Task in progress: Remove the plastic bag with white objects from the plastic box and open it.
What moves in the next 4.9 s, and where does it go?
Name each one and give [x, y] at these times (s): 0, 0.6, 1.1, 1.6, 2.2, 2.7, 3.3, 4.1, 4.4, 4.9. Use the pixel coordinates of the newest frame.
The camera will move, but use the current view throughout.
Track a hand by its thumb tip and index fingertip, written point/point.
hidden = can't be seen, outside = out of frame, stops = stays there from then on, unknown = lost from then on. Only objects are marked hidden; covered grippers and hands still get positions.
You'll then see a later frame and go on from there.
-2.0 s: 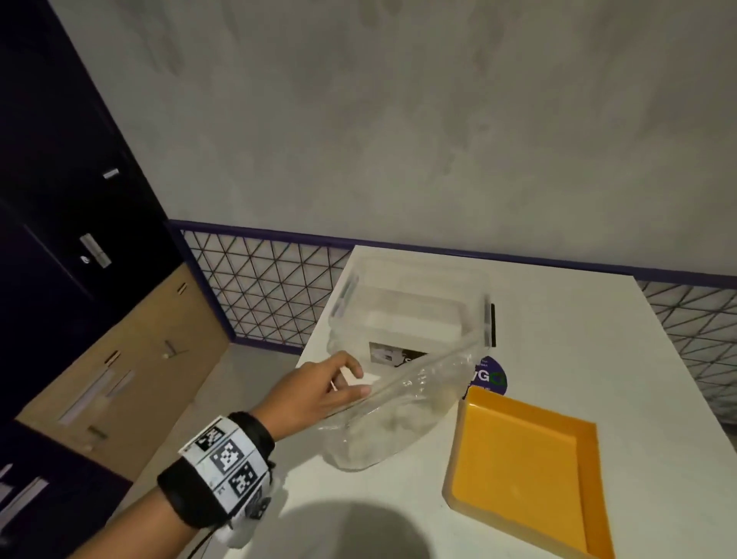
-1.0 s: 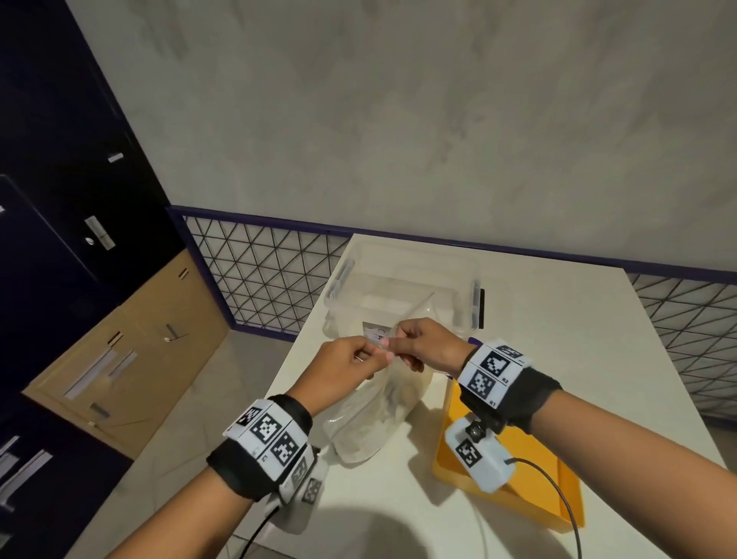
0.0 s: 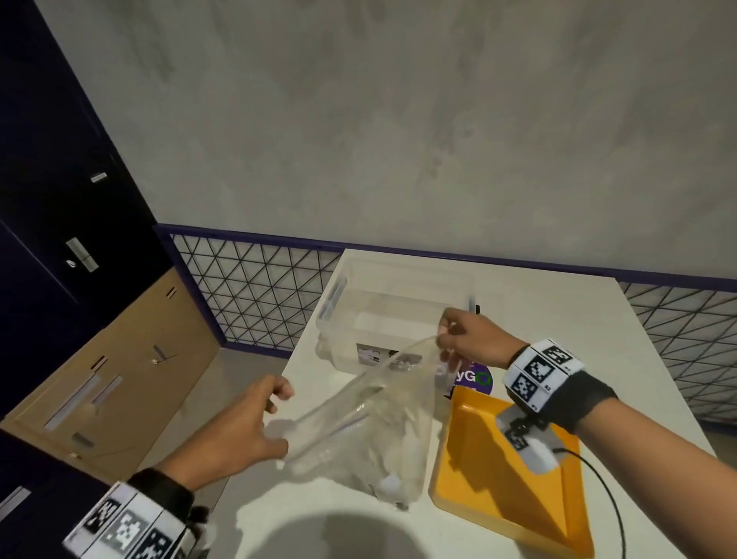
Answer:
clear plastic bag of white pieces: [371, 432] [361, 428] [367, 419] [371, 418] [371, 424] [369, 425] [371, 413] [368, 420] [368, 420] [367, 435]
left hand: [290, 446]/[299, 400] [316, 346]/[328, 349] [313, 400]/[327, 399] [313, 377]/[327, 377] [315, 389]/[323, 388] [321, 419]/[316, 414] [330, 390]/[330, 361] [334, 424]/[320, 371] [328, 425]/[340, 379] [321, 442]/[336, 415]
right hand: [439, 340]/[443, 341] [394, 432]/[401, 352] [430, 364]/[419, 368] [409, 386]/[410, 400] [397, 421]/[406, 425] [412, 395]/[398, 387] [409, 422]/[410, 419] [406, 432]/[398, 383] [416, 425]/[392, 400] [409, 465]/[401, 395]

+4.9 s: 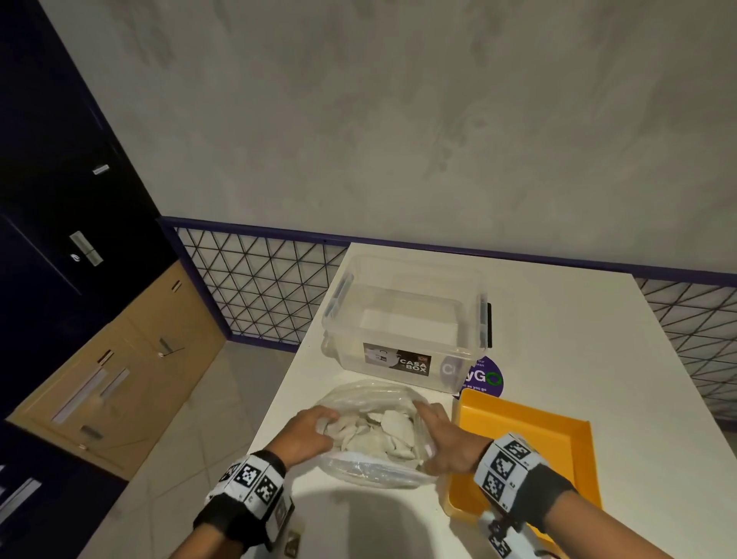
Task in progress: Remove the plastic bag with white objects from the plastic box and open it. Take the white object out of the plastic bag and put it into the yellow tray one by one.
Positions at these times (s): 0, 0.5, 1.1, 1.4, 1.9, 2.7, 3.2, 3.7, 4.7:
clear plastic bag of white pieces: [374, 438] [377, 434] [376, 432] [364, 423] [364, 425] [371, 437] [361, 433] [377, 441] [385, 440]
bunch of white pieces: hidden hidden hidden hidden [398, 417] [394, 415] [397, 415] [376, 405] [354, 394]
left hand: [328, 445]/[343, 417] [315, 447]/[353, 450] [380, 431]/[392, 412] [403, 444]/[389, 405] [401, 443]/[404, 419] [395, 430]/[396, 406] [415, 447]/[411, 402] [392, 424]/[385, 408] [356, 391]/[364, 371]
right hand: [419, 471]/[409, 397] [414, 456]/[417, 385] [411, 459]/[408, 392] [411, 458]/[406, 394] [408, 459]/[404, 394] [412, 454]/[409, 389] [403, 452]/[399, 392] [413, 450]/[407, 395] [414, 410]/[393, 387]

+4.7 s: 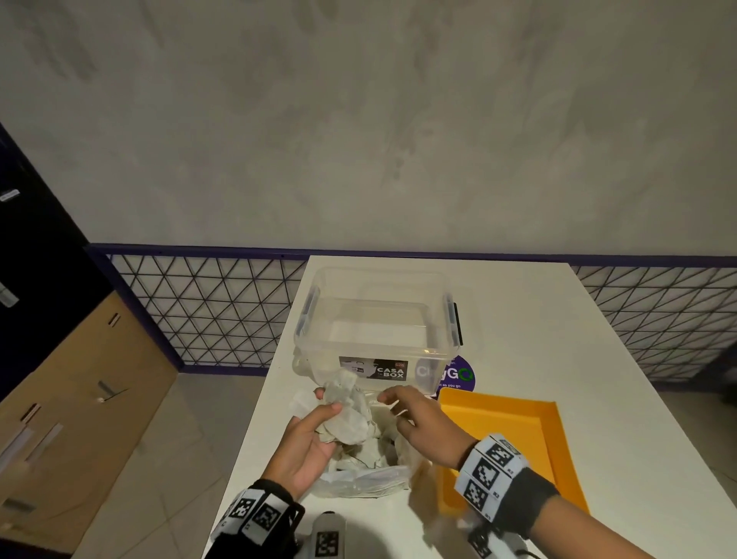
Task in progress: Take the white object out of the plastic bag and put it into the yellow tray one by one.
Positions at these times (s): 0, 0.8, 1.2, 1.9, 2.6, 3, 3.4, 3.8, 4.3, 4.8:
bunch of white pieces: [340, 410] [363, 411] [372, 408] [359, 407] [348, 425] [348, 426] [355, 426] stops
small white piece: hidden hidden [445, 419] [496, 388] [477, 406] [471, 399] [469, 394] [471, 398] [470, 405] [471, 399]
left hand: [342, 407]/[347, 386] [367, 405]/[367, 390] [378, 398]/[374, 386] [373, 407]/[351, 392] [356, 423]/[338, 405] [352, 420]/[344, 402] [357, 420]/[349, 403] [363, 421]/[355, 403] stops
right hand: [400, 417]/[376, 397] [391, 405]/[386, 398] [405, 413]/[392, 404] [471, 394]/[469, 383] [453, 395]/[454, 386] [449, 392]/[449, 385] [451, 383]/[450, 378] [445, 404]/[449, 377] [448, 417]/[447, 388] [452, 396]/[448, 382]

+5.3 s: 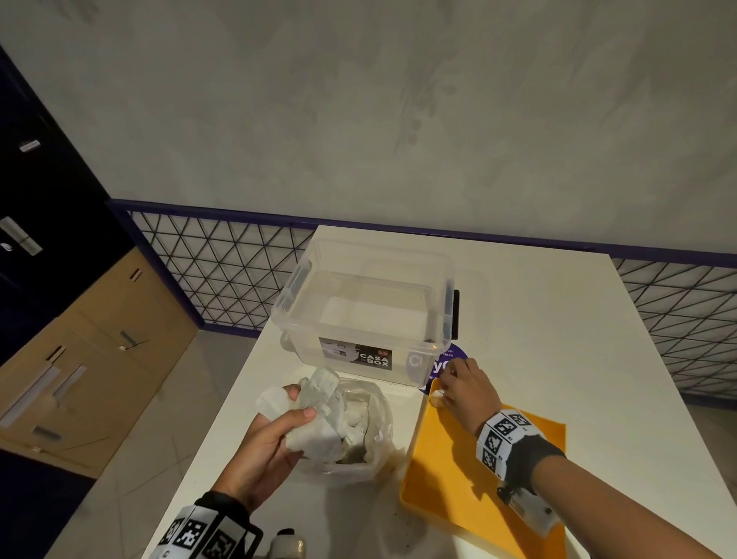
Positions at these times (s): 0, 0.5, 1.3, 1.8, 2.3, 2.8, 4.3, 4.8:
bunch of white pieces: [311, 417] [309, 415] [330, 414] [324, 418] [320, 422] [315, 421] [425, 490] [424, 488]
small white piece: [436, 398] [433, 403] [433, 434] [433, 434] [431, 449] [436, 405] [431, 401] [434, 399]
left hand: [314, 412]/[314, 390] [316, 414]/[309, 389] [335, 409]/[328, 387] [328, 414]/[318, 396] [323, 418]/[315, 396] [322, 419]/[311, 400] [432, 492]/[429, 468] [430, 492]/[426, 470]
right hand: [436, 388]/[436, 371] [443, 427]/[441, 398] [431, 375]/[428, 369] [410, 365]/[404, 368] [455, 473]/[435, 461] [454, 414]/[437, 391] [449, 418]/[435, 397] [449, 410]/[431, 393]

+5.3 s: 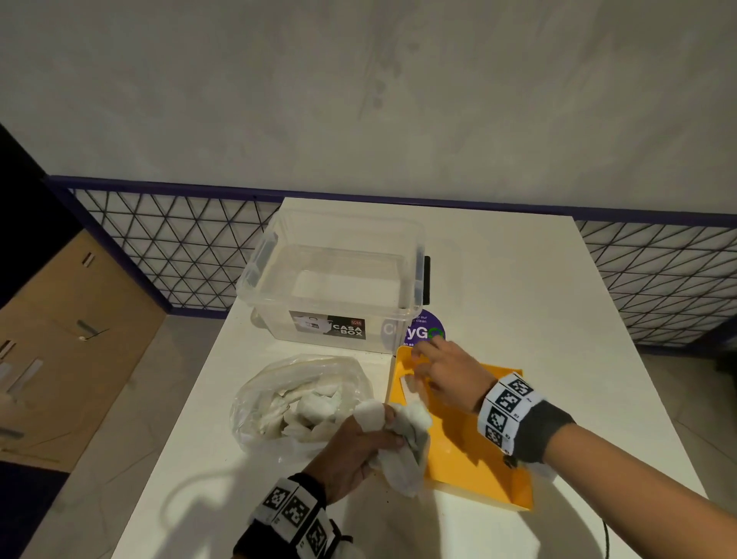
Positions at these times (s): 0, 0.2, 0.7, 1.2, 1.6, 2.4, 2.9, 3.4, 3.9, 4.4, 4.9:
bunch of white pieces: [398, 443] [396, 441] [395, 447] [404, 459] [404, 440] [365, 391] [367, 396] [364, 401] [350, 393] [349, 395] [357, 397]
small white piece: [410, 387] [411, 386] [408, 376] [405, 365] [404, 367] hidden hidden hidden [401, 371] stops
small white piece: hidden hidden hidden hidden hidden hidden [379, 363] [381, 366] [434, 366] [430, 381] [427, 373]
left hand: [404, 441]/[400, 421] [403, 443]/[397, 425] [399, 448]/[396, 431] [412, 467]/[410, 448] [411, 440]/[406, 427] [373, 384]/[369, 368] [372, 383]/[371, 372] [370, 391]/[359, 379] [359, 384]/[347, 369] [354, 387]/[342, 366] [363, 389]/[353, 382]
right hand: [420, 381]/[411, 379] [434, 422]/[428, 412] [421, 373]/[404, 362] [442, 401]/[429, 379] [423, 367]/[407, 362] [396, 396]/[389, 390] [399, 353]/[399, 357] [392, 347]/[389, 346] [438, 349]/[432, 347] [429, 360]/[428, 354] [437, 374]/[439, 363]

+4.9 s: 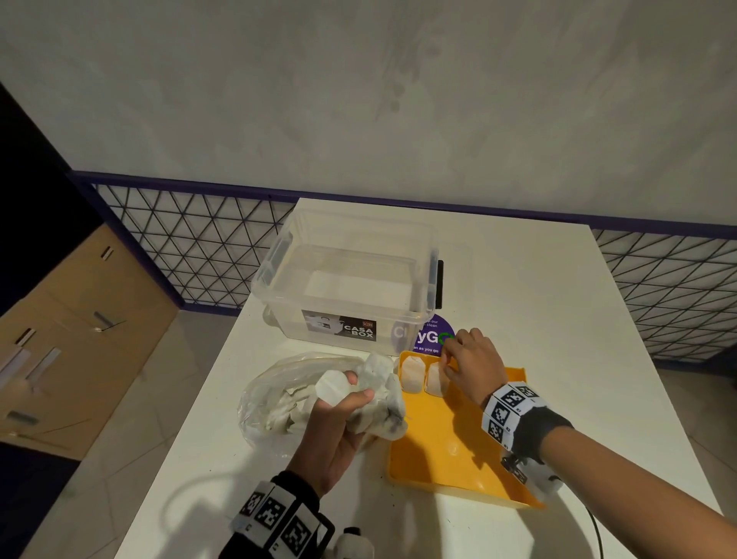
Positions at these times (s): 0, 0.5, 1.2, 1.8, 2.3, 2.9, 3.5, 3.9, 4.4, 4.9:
small white piece: hidden hidden hidden [401, 361] [400, 363] [425, 349] [474, 363] [463, 382] [459, 389] [457, 381]
left hand: [374, 391]/[364, 383] [378, 394]/[367, 380] [390, 395]/[382, 371] [386, 398]/[381, 375] [377, 406]/[362, 385] [365, 402]/[360, 373] [371, 403]/[368, 372] [372, 402]/[357, 374] [375, 406]/[365, 383] [374, 407]/[367, 381]
right hand: [447, 379]/[449, 368] [436, 362]/[426, 356] [398, 354]/[391, 340] [386, 361]/[376, 347] [384, 366]/[368, 346] [423, 341]/[408, 335] [475, 359]/[469, 358] [474, 377]/[472, 369] [472, 376]/[468, 375] [466, 364]/[465, 352]

